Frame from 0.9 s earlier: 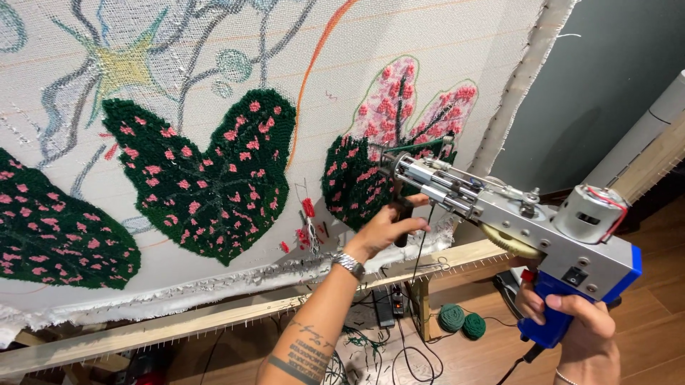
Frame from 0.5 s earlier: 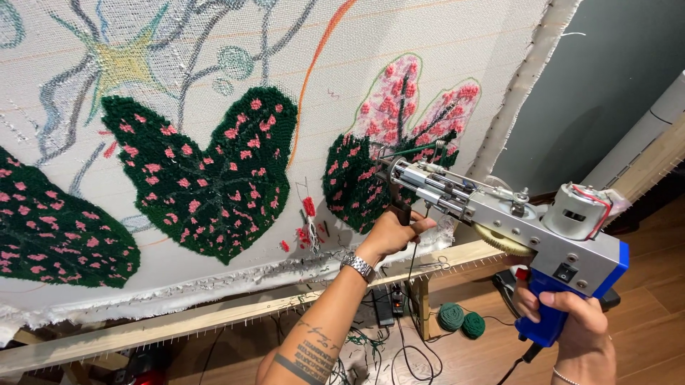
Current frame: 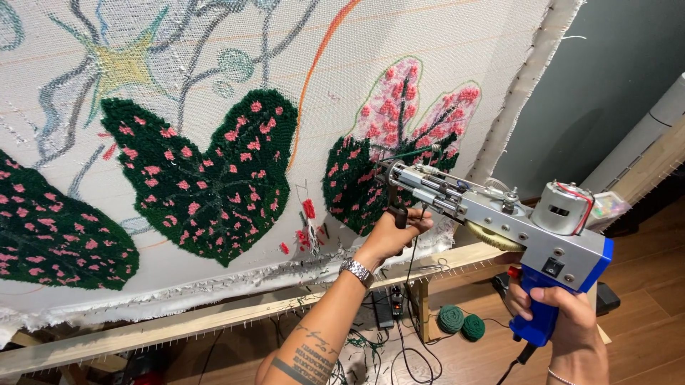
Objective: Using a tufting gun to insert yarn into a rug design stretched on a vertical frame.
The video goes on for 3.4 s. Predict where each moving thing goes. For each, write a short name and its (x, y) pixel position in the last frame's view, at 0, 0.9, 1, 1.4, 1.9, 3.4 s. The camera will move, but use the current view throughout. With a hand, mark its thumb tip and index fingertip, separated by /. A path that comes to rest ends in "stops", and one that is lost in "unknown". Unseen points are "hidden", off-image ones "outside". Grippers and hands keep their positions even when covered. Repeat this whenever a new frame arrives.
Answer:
blue and silver tufting gun: (529, 235) (512, 230) (506, 229) (529, 243) (520, 239) (497, 228)
left hand: (430, 224)/(429, 220) (421, 214)/(418, 214) (418, 211)/(415, 209) (423, 214)/(424, 211) (420, 213)/(420, 208) (405, 195)/(406, 196)
right hand: (541, 292)/(523, 262) (521, 289)/(501, 255) (519, 290)/(500, 258) (538, 300)/(522, 270) (533, 295)/(514, 266) (496, 279)/(488, 262)

